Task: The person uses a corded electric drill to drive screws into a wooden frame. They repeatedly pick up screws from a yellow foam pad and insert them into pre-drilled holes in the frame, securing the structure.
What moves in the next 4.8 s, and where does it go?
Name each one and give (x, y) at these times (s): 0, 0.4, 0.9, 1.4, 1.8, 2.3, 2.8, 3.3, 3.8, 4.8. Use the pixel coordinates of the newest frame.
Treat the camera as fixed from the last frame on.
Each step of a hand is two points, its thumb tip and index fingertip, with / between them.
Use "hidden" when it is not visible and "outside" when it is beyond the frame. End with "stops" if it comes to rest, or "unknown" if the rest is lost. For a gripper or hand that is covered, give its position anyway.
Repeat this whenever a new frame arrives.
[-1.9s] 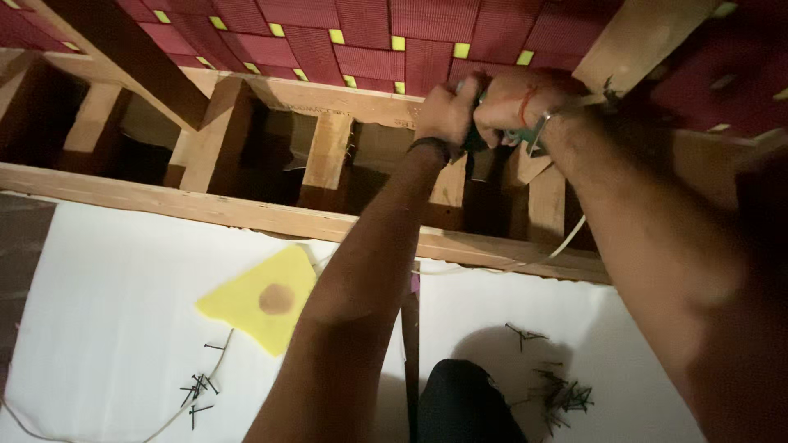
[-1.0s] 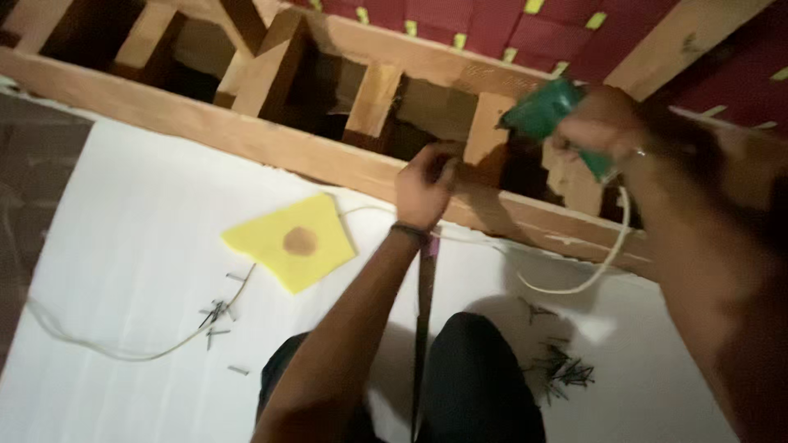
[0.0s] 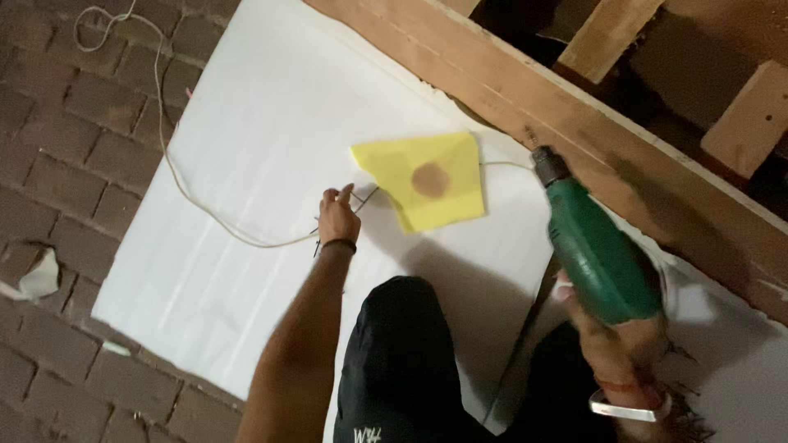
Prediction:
green corded electric drill: (600, 250) (587, 263) (584, 268) (664, 283) outside outside outside outside outside outside
black screw: (357, 198) (386, 195) (420, 192) (540, 180) (753, 160) outside (776, 146) hidden hidden hidden
left hand: (346, 207)/(350, 192) (365, 185)/(371, 185) (411, 194)/(407, 198) (448, 202)/(455, 186) (691, 151)/(717, 149) (751, 162)/(776, 160) (744, 145)/(764, 144) (777, 162)/outside outside outside
right hand: (570, 288)/(584, 258) (564, 313)/(585, 282) (627, 296)/(600, 281) (627, 328)/(649, 297) (742, 373)/(767, 349) outside outside outside outside outside

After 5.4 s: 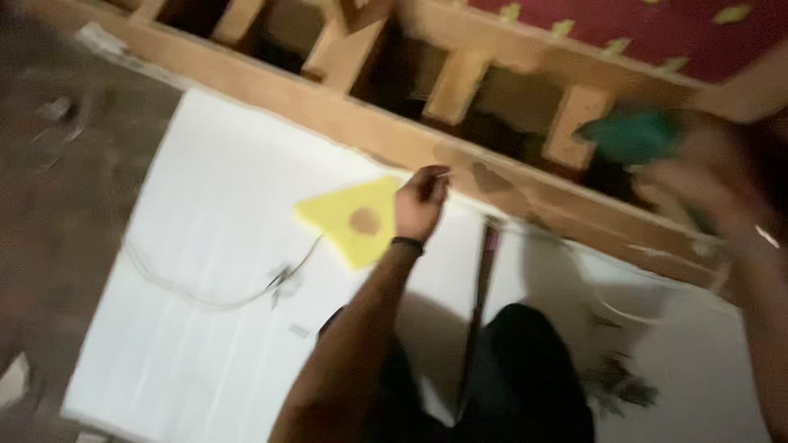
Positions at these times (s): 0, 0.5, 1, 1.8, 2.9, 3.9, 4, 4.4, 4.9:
green corded electric drill: (634, 138) (455, 216) (464, 235) (472, 239) (593, 199) (532, 85) (516, 66) (497, 48) (482, 68)
black screw: hidden (287, 276) (355, 225) (366, 244) (468, 125) hidden hidden hidden hidden
left hand: (443, 181)/(441, 173) (302, 281)/(296, 285) (353, 229)/(353, 229) (353, 250)/(357, 245) (460, 117)/(473, 120) (474, 99)/(491, 95) (449, 76)/(460, 87) outside/(494, 18) (478, 27)/(481, 33)
right hand: (636, 170)/(640, 159) (440, 257)/(447, 229) (456, 277)/(461, 250) (464, 279)/(472, 251) (584, 245)/(590, 221) (545, 116)/(546, 88) (540, 98)/(536, 69) (513, 77)/(524, 77) (506, 90)/(507, 85)

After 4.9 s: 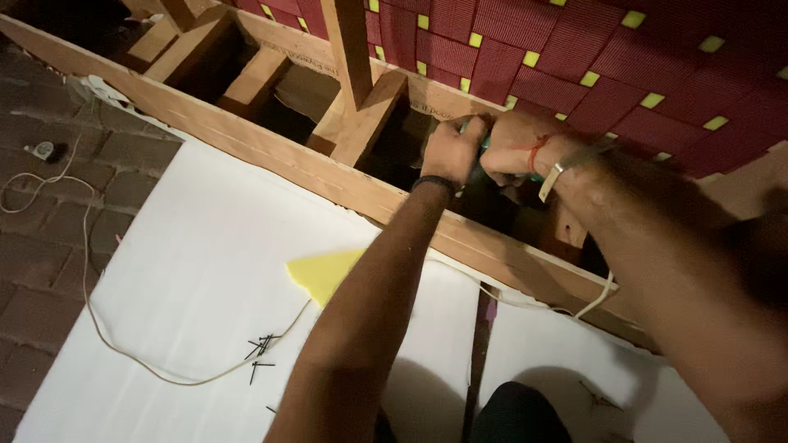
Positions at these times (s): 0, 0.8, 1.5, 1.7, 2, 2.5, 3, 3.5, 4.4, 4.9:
green corded electric drill: (484, 154) (491, 170) (437, 305) (440, 305) (452, 309) (450, 310) (478, 313) (541, 326) (606, 358) (611, 333)
black screw: hidden hidden (274, 357) (303, 330) (352, 290) (358, 301) (381, 278) (415, 243) (478, 246) (496, 219)
left hand: (482, 120)/(481, 123) (418, 205)/(412, 188) (264, 357)/(269, 354) (296, 335)/(298, 331) (347, 295)/(347, 290) (347, 308)/(347, 307) (357, 293)/(360, 282) (418, 242)/(427, 248) (485, 249)/(493, 258) (513, 234)/(517, 226)
right hand: (508, 176)/(508, 171) (505, 201)/(517, 191) (431, 348)/(431, 316) (432, 347)/(434, 314) (445, 350)/(446, 319) (444, 348)/(446, 314) (469, 354)/(470, 325) (533, 363)/(537, 330) (588, 393)/(581, 362) (601, 375)/(591, 353)

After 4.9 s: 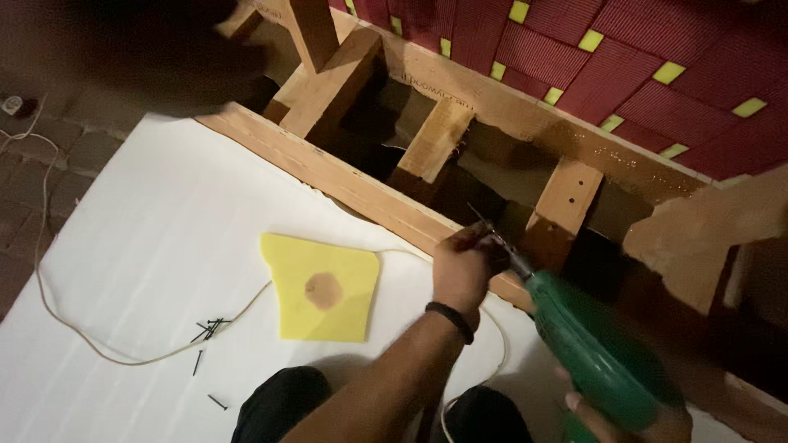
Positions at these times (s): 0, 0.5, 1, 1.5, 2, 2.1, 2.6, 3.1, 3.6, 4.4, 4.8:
green corded electric drill: (597, 357) (580, 142) (532, 42) (523, 57) (506, 75) (505, 78) (492, 81) (536, 93) (487, 178) (414, 313) (406, 314)
black screw: (475, 213) (472, 158) (470, 117) hidden hidden hidden hidden hidden hidden hidden hidden
black screw: (198, 362) (198, 362) (198, 362) (198, 362) (198, 362) (198, 362) (198, 362) (198, 362) (198, 362) (209, 348) (214, 342)
left hand: (492, 233)/(499, 223) (477, 135)/(469, 138) (468, 130)/(466, 112) outside/(517, 6) (503, 28)/(495, 48) (504, 31)/(480, 49) (493, 33)/(486, 38) (548, 65)/(524, 60) (412, 206)/(402, 172) (231, 355)/(222, 351) (227, 340)/(218, 341)
right hand: (579, 404)/(571, 378) (594, 193)/(600, 166) (559, 71)/(563, 70) (531, 68)/(534, 68) (535, 101)/(539, 97) (525, 102)/(532, 95) (514, 106)/(522, 93) (532, 131)/(535, 128) (482, 222)/(513, 171) (397, 357)/(412, 326) (387, 361)/(403, 331)

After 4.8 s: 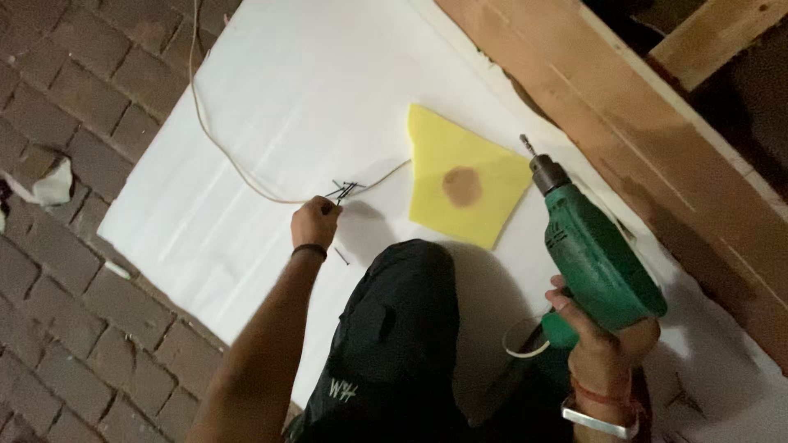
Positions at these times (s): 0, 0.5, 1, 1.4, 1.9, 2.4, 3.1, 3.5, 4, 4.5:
green corded electric drill: (595, 252) (616, 268) (645, 271) (753, 295) outside outside outside outside outside outside
black screw: (335, 207) (445, 187) (449, 181) (681, 105) outside hidden hidden hidden hidden hidden
left hand: (343, 208)/(334, 205) (433, 187)/(433, 181) (435, 185)/(433, 190) (653, 105)/(672, 91) (778, 61)/outside (744, 60)/(777, 50) outside outside outside outside
right hand: (554, 295)/(579, 269) (577, 302)/(592, 285) (605, 309)/(628, 285) (736, 336)/(727, 312) outside outside outside outside outside outside

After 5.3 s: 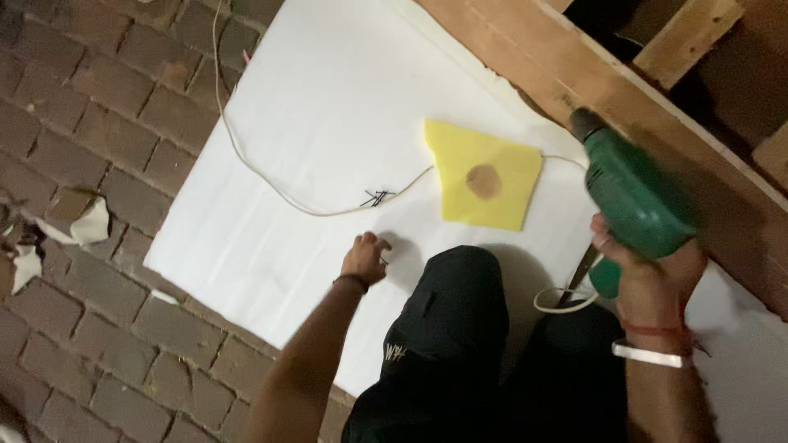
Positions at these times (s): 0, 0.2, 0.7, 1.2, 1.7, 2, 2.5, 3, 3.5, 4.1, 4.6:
green corded electric drill: (634, 194) (627, 208) (631, 221) (625, 237) (680, 233) (740, 240) outside outside outside outside (785, 3)
black screw: (383, 260) (385, 255) (462, 178) (473, 184) (539, 127) (657, 83) (745, 49) (753, 30) hidden hidden hidden
left hand: (381, 256)/(387, 246) (378, 254)/(381, 255) (450, 186)/(456, 177) (456, 187)/(450, 188) (503, 154)/(505, 152) (613, 104)/(623, 108) (683, 68)/(703, 67) (721, 47)/(738, 41) (707, 14)/(707, 18) outside outside
right hand: (597, 234)/(620, 209) (591, 245)/(609, 222) (598, 261)/(611, 238) (597, 274)/(608, 250) (642, 274)/(657, 245) (692, 283)/(704, 259) (771, 264)/outside outside outside outside outside

